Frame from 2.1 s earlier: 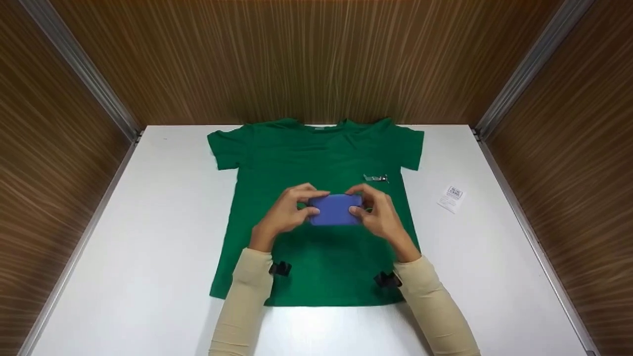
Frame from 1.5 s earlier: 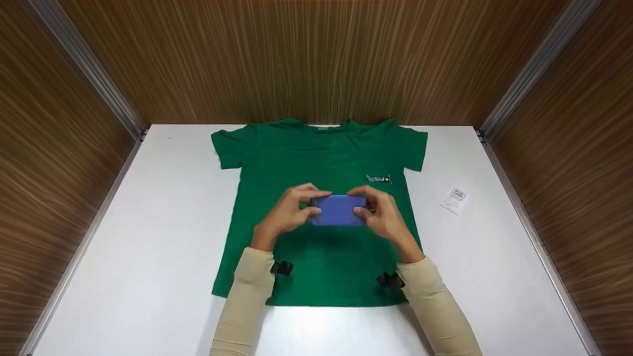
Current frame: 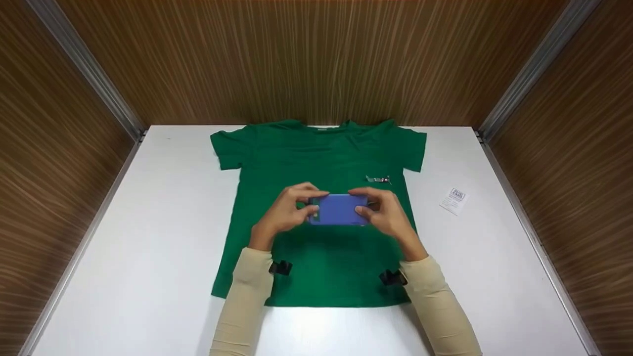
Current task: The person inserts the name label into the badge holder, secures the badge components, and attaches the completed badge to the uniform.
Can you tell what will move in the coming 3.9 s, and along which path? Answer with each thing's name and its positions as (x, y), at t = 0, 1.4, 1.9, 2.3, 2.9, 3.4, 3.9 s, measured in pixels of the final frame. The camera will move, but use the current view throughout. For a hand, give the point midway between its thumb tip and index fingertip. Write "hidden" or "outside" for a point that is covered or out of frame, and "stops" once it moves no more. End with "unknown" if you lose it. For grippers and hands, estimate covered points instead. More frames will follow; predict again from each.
solid blue badge holder back plate: (344, 210) (349, 206) (351, 206) (352, 206) (354, 207) stops
right hand: (358, 198) (362, 196) (365, 196) (365, 196) (366, 196) (368, 195) (372, 194)

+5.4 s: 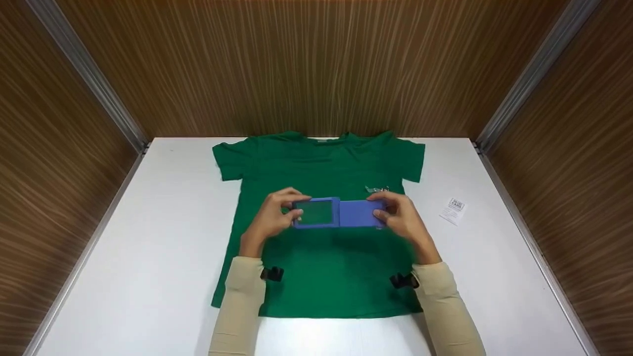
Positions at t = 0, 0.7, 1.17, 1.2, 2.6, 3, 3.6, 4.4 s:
solid blue badge holder back plate: (363, 214) (366, 214) (368, 217) (368, 217) (368, 223) stops
right hand: (377, 202) (380, 204) (381, 207) (381, 207) (381, 214) stops

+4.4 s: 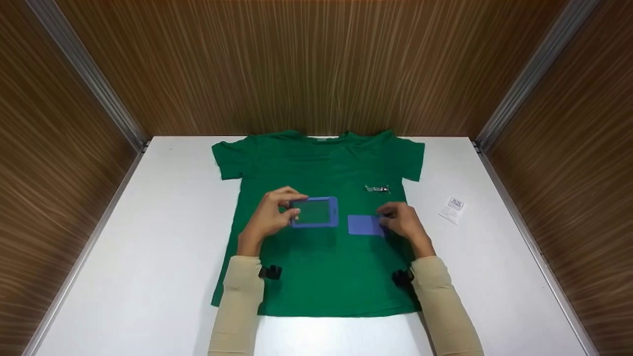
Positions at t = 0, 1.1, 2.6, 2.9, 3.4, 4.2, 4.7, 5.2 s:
white printed name label: (453, 209) (453, 209) (453, 209) (453, 209) (452, 209) (448, 211) (445, 207) (438, 195)
right hand: (385, 212) (426, 196) (468, 197) (468, 197) (464, 199) (462, 201) (460, 195) (453, 185)

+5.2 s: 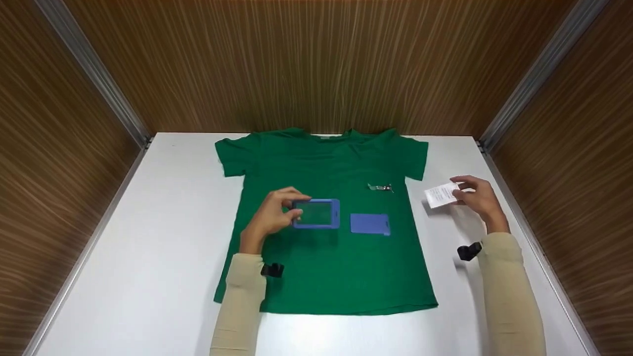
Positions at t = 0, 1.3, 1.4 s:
white printed name label: (442, 195) (414, 188) (412, 188)
right hand: (456, 184) (430, 178) (429, 178)

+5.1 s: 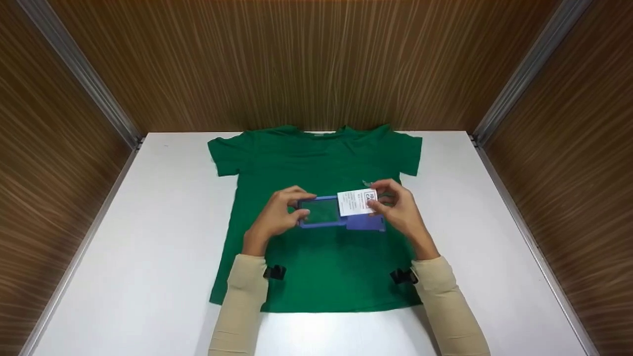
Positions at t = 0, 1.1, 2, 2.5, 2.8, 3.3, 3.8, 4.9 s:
blue badge holder frame with clear window: (322, 212) (327, 212) stops
white printed name label: (358, 202) (347, 209) (343, 210) (340, 212) (338, 213) (336, 214) (334, 215) (329, 213)
left hand: (319, 202) (323, 202) (328, 203) (330, 204) (330, 204) (331, 205) (332, 206) (327, 204)
right hand: (374, 193) (365, 199) (360, 201) (357, 203) (356, 204) (351, 206) (350, 207) (373, 200)

